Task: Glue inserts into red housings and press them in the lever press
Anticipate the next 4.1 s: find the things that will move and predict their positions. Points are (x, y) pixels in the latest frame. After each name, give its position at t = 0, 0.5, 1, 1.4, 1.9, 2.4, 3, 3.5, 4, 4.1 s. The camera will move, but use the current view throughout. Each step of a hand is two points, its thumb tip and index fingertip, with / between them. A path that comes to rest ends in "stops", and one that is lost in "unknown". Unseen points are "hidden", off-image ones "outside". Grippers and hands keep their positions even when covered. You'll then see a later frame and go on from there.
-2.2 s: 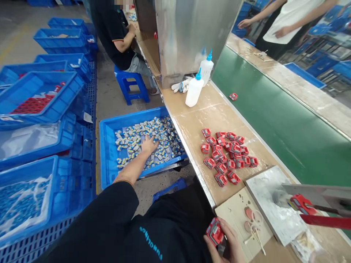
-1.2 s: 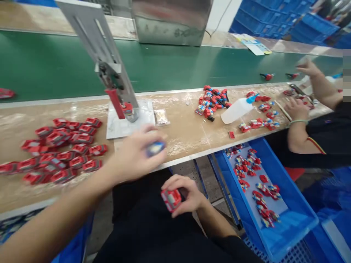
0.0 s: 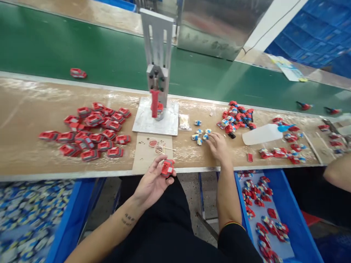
red housing: (167, 168) (149, 169) (143, 169) (142, 172) (144, 177) (128, 169) (90, 121) (109, 115) (149, 103) (152, 104)
white, blue and yellow insert: (207, 136) (190, 161) (164, 170) (160, 172) (153, 183) (137, 179) (98, 132) hidden hidden hidden
red housing with fitted insert: (160, 108) (160, 108) (160, 108) (160, 108) (160, 108) (160, 108) (160, 108) (170, 113) (192, 94) (197, 90)
red-handled press lever: (155, 104) (155, 104) (155, 104) (155, 104) (155, 104) (155, 104) outside (152, 102) stops
left hand: (163, 162)/(166, 157) (145, 163)/(157, 162) (139, 168)/(155, 161) (156, 185)/(151, 164) (160, 190)/(152, 170) (139, 185)/(134, 159) (99, 137)/(91, 122) (118, 122)/(117, 112) (154, 112)/(154, 103) (156, 112)/(157, 103)
right hand: (207, 140)/(206, 136) (191, 162)/(196, 151) (162, 178)/(165, 165) (162, 168)/(162, 172) (153, 180)/(157, 172) (162, 162)/(159, 145) (156, 33)/outside (165, 109)/(172, 111) unknown

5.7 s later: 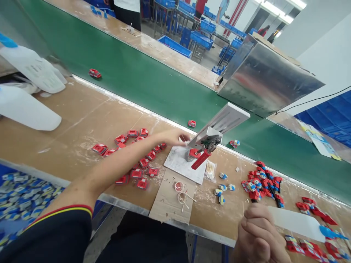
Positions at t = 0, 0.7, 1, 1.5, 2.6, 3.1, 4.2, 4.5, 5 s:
red housing: hidden (161, 142) (154, 205) (159, 210) (162, 223) (161, 222) (161, 210) (164, 215) (163, 216)
wooden glue swab: (190, 197) (189, 196) (185, 197) (183, 198) (171, 222) (172, 218) (183, 209) (169, 214) (167, 218)
left hand: (187, 143)/(191, 139) (170, 155)/(168, 130) (150, 210)/(154, 193) (168, 221)/(167, 195) (169, 234)/(169, 217) (166, 229)/(168, 218) (165, 220)/(168, 206) (168, 226)/(172, 209) (168, 228)/(172, 212)
right hand: (239, 227)/(227, 221) (187, 207)/(186, 205) (183, 196)/(181, 198) (182, 198)/(177, 197) (178, 224)/(175, 225) (178, 221)/(173, 220) (187, 211)/(185, 213) (174, 214)/(171, 216) (174, 217)/(171, 222)

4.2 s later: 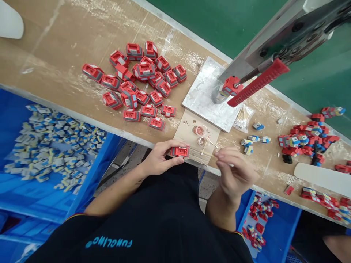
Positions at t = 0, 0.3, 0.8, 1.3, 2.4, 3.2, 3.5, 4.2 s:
red housing: (179, 151) (182, 156) (182, 157) (181, 157) (181, 160) (179, 158) (175, 152) (178, 147)
wooden glue swab: (208, 153) (190, 156) (188, 160) (192, 163) (197, 162) (213, 158) (209, 143) (217, 145)
left hand: (183, 161)/(187, 149) (187, 166)/(192, 152) (187, 168)/(192, 155) (187, 168)/(192, 157) (187, 168)/(192, 159) (185, 168)/(190, 157) (179, 164)/(181, 152) (183, 153)/(181, 140)
right hand: (213, 157)/(211, 158) (196, 158)/(193, 159) (196, 160)/(193, 164) (200, 163)/(196, 168) (206, 167)/(199, 169) (223, 161)/(221, 162) (205, 148)/(202, 146) (251, 147)/(251, 139)

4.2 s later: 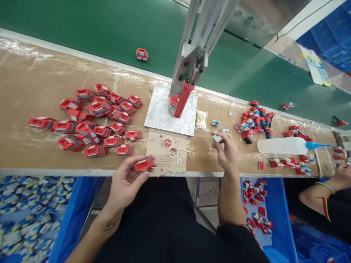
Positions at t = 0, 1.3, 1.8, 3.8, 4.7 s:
red housing: (175, 102) (175, 102) (175, 102) (222, 56) (244, 94)
red-handled press lever: (183, 100) (183, 100) (183, 100) (183, 100) (194, 109)
red housing: (144, 165) (163, 165) (154, 173) (166, 98) (177, 100)
white, blue and yellow insert: (217, 138) (165, 174) (158, 186) hidden hidden
left hand: (150, 170)/(146, 158) (169, 178)/(172, 162) (157, 194)/(152, 163) (169, 105)/(168, 88) (177, 107)/(181, 96)
right hand: (212, 141)/(210, 135) (170, 180)/(164, 175) (174, 185)/(171, 155) (240, 21)/(222, 29) (176, 130)/(172, 127)

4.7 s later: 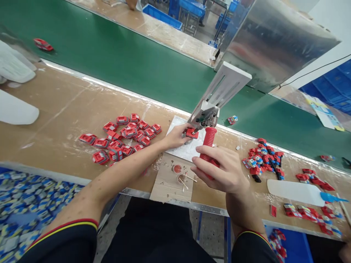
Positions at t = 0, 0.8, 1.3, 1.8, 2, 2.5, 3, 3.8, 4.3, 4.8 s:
red-handled press lever: (207, 148) (205, 150) (198, 147) (198, 139) stops
wooden glue swab: (190, 178) (190, 178) (190, 178) (190, 178) (190, 178) (186, 180) (185, 179) (192, 182) (196, 182) (179, 204)
red housing: hidden hidden hidden (220, 250) (168, 231) (152, 195) (149, 191) (157, 196) (155, 193) (161, 209)
left hand: (191, 138)/(195, 130) (193, 141)/(197, 131) (190, 141)/(194, 132) (175, 179)/(179, 162) (165, 230)/(178, 216) (154, 198)/(157, 185) (153, 195)/(154, 182) (163, 208)/(155, 190) (152, 186)/(157, 182) (165, 228)/(168, 201)
right hand: (193, 166)/(191, 163) (194, 165)/(195, 168) (188, 156)/(181, 157) (219, 250)/(208, 228) (166, 262)/(165, 219) (185, 185)/(182, 186) (182, 180)/(180, 184) (195, 187)/(194, 189) (201, 185)/(202, 185) (183, 205)/(187, 205)

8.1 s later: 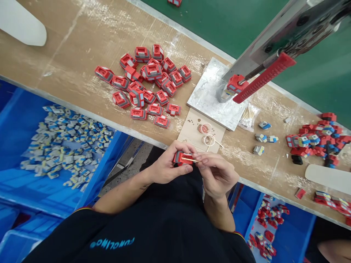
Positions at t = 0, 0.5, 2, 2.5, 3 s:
wooden glue swab: (190, 160) (206, 157) (192, 164) (193, 167) (189, 173)
red housing: (183, 159) (182, 159) (182, 161) (181, 164) (180, 172)
left hand: (193, 171)/(189, 158) (191, 171)/(185, 159) (191, 173)/(187, 160) (189, 178)/(186, 163) (185, 190)/(184, 172)
right hand: (199, 161)/(199, 163) (218, 157)/(223, 160) (198, 162)/(198, 164) (200, 166)/(198, 168) (193, 167)/(189, 167)

